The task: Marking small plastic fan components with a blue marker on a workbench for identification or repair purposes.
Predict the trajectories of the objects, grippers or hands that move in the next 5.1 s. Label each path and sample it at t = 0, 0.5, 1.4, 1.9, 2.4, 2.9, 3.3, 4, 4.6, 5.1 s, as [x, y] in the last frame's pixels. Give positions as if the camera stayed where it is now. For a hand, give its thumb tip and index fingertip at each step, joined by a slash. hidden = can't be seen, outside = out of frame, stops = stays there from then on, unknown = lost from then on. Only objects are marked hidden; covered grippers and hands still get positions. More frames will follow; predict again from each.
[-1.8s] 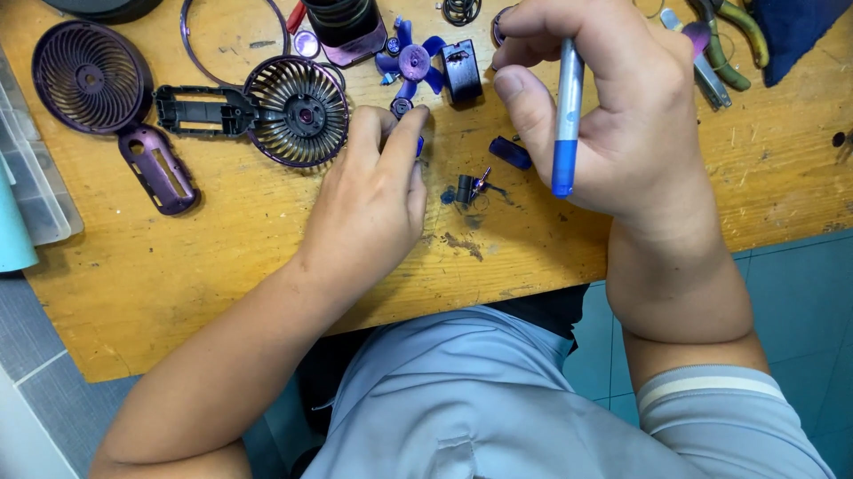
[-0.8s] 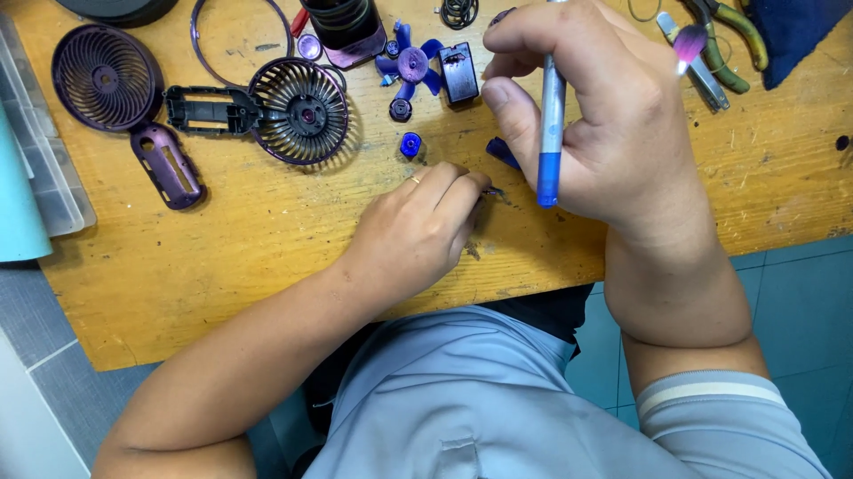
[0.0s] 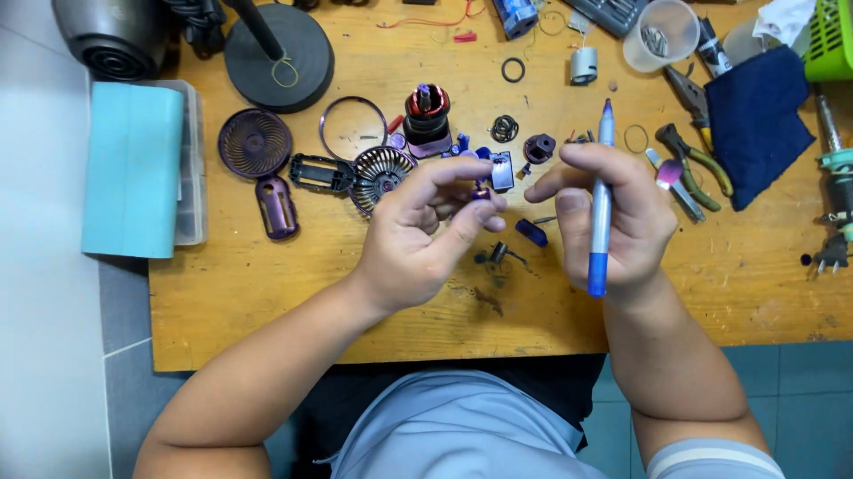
blue and silver marker: [601, 200] [602, 236] [572, 258] [569, 263] [570, 263] [574, 269] [574, 270] [568, 271] stops
small motor rotor with shaft: [480, 192] [480, 191] [481, 202] [481, 205] [483, 207] [482, 208] [482, 209] stops
left hand: [487, 212]/[489, 173] [482, 206]/[491, 179] [481, 213]/[475, 191] [481, 216]/[473, 196] [484, 219]/[476, 201] [482, 220]/[474, 203] [480, 221]/[473, 204] [478, 226]/[476, 209] [470, 219]/[472, 208] [468, 217]/[470, 211]
right hand: [568, 190]/[568, 151] [577, 219]/[563, 175] [523, 238]/[522, 218] [522, 242]/[516, 222] [522, 239]/[516, 223] [524, 244]/[517, 229] [525, 246]/[518, 227] [520, 249]/[513, 230] [517, 253]/[511, 231] [519, 248]/[519, 222]

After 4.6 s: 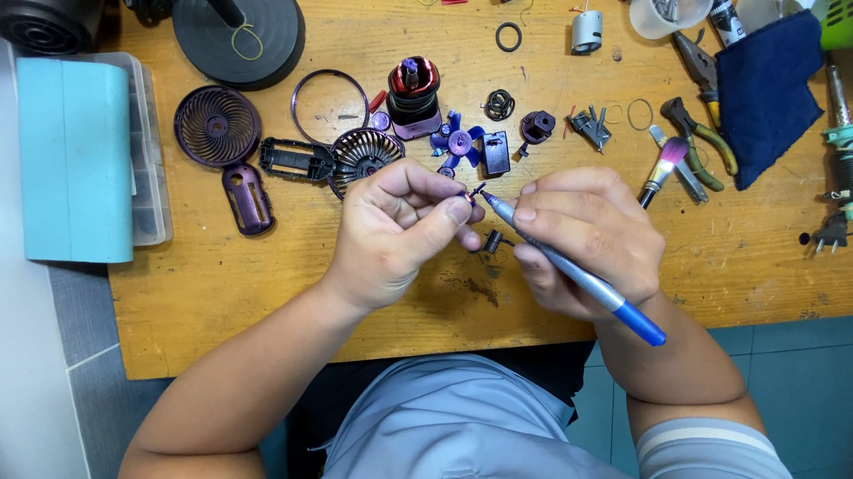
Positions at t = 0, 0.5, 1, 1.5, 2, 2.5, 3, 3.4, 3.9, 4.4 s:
blue and silver marker: [572, 267] [574, 263] [566, 266] [571, 270] [567, 270] [568, 269] [567, 272] [589, 272] [576, 268] [572, 270]
left hand: [462, 207]/[464, 194] [460, 206]/[462, 198] [454, 197]/[462, 196] [449, 191]/[460, 198] [449, 191]/[460, 206] [450, 192]/[463, 206] [449, 192]/[461, 204] [469, 212]/[462, 188] [476, 213]/[460, 190] [479, 209]/[466, 198]
right hand: [518, 248]/[510, 222] [520, 244]/[519, 213] [516, 250]/[514, 217] [521, 257]/[520, 226] [515, 253]/[515, 223] [518, 250]/[515, 220] [517, 256]/[517, 222] [538, 258]/[537, 225] [526, 253]/[523, 220] [523, 254]/[521, 220]

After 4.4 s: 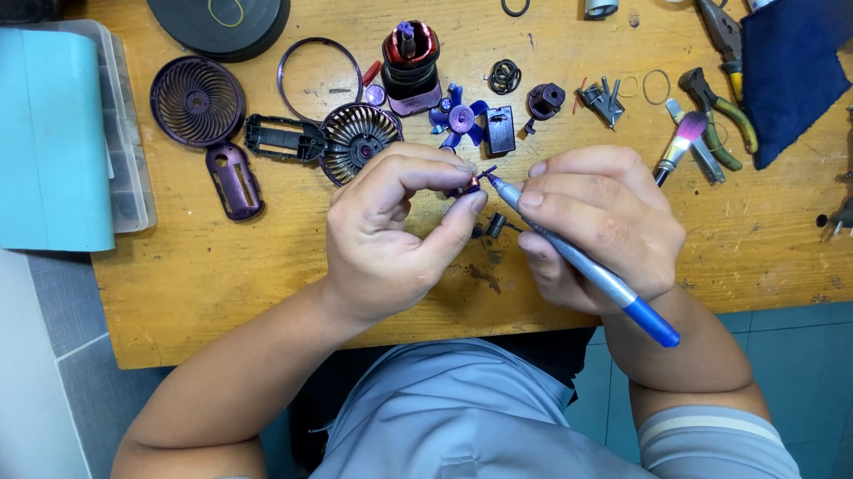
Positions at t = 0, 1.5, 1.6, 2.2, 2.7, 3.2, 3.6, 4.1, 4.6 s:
blue and silver marker: [582, 259] [579, 258] [591, 254] [588, 260] [587, 256] [579, 253] [583, 263] [599, 255] [595, 248]
small motor rotor with shaft: [471, 184] [467, 190] [470, 189] [466, 186] [466, 186] [469, 185] [468, 183] [459, 166] [464, 176]
left hand: [481, 192]/[466, 181] [477, 204]/[458, 188] [476, 204]/[456, 187] [475, 199]/[461, 179] [475, 199]/[459, 180] [473, 200]/[461, 178] [474, 198]/[463, 175] [467, 188]/[460, 155] [469, 196]/[453, 171]

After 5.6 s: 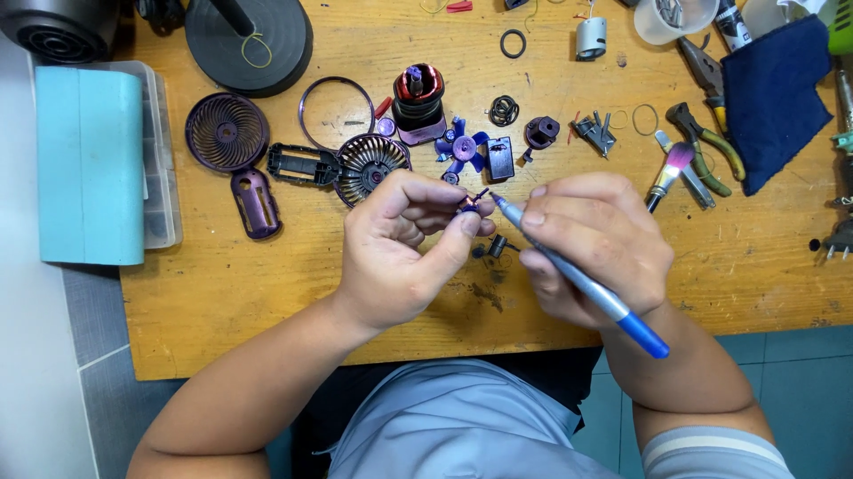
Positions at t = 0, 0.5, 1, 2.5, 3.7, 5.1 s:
blue and silver marker: [578, 273] [582, 271] [573, 270] [553, 276] [564, 270] [609, 256]
left hand: [475, 224]/[459, 202] [472, 221]/[460, 200] [462, 214]/[457, 197] [448, 187]/[478, 215] [448, 187]/[480, 216] [467, 208]/[475, 189]
right hand: [529, 257]/[528, 225] [533, 252]/[532, 220] [526, 252]/[526, 218] [503, 255]/[508, 225] [514, 253]/[515, 220] [549, 235]/[544, 206]

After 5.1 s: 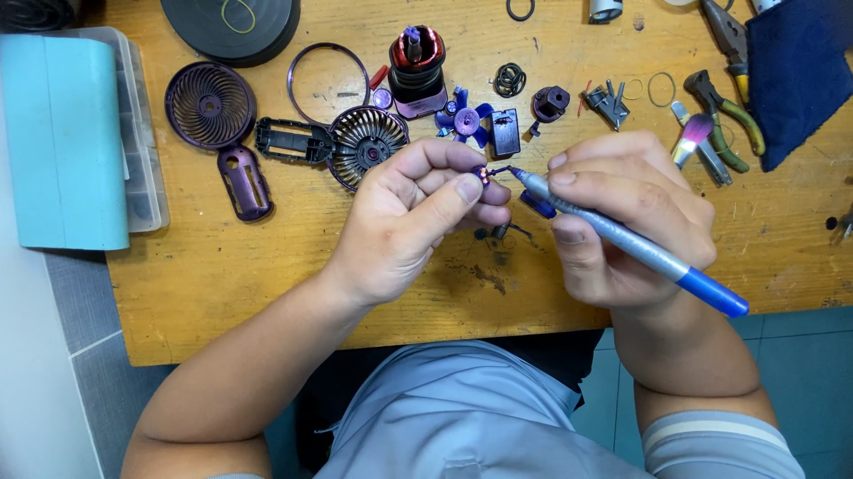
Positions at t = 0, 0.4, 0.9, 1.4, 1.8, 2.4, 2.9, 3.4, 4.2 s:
blue and silver marker: [626, 239] [646, 243] [649, 249] [649, 245] [612, 263] [610, 263] [600, 261] stops
left hand: [471, 186]/[479, 166] [484, 198]/[471, 152] [479, 186]/[473, 159] [482, 209]/[478, 146] [484, 210]/[473, 182] [489, 207]/[479, 185] [487, 207]/[474, 184] [491, 202]/[481, 182] [492, 204]/[482, 184]
right hand: [560, 216]/[555, 184] [585, 220]/[580, 182] [594, 226]/[588, 189] [590, 224]/[582, 184] [554, 246]/[550, 211] [550, 247]/[545, 210] [542, 243]/[535, 210] stops

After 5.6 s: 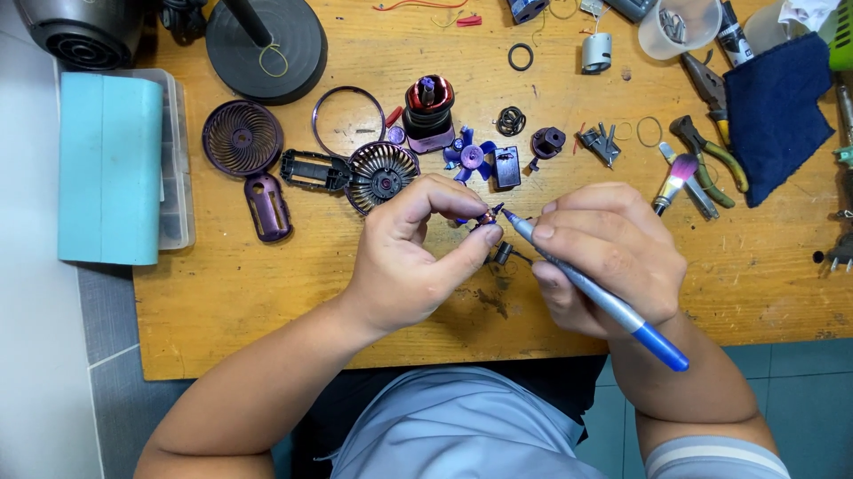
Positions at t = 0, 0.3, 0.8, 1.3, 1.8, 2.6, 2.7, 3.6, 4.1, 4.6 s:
blue and silver marker: [593, 287] [587, 290] [588, 289] [589, 290] [588, 288] [585, 289] [573, 293] [589, 285] stops
left hand: [494, 229]/[479, 216] [497, 229]/[481, 219] [497, 228]/[480, 218] [497, 226]/[480, 217] [492, 225]/[472, 206] [486, 219]/[477, 216] [481, 221]/[476, 217] [477, 218]/[473, 180] [476, 219]/[475, 185] [487, 223]/[469, 183]
right hand: [540, 269]/[538, 238] [533, 270]/[533, 239] [533, 271]/[531, 240] [535, 269]/[533, 240] [538, 267]/[536, 236] [534, 266]/[534, 235] [519, 272]/[519, 242] [540, 266]/[535, 235] stops

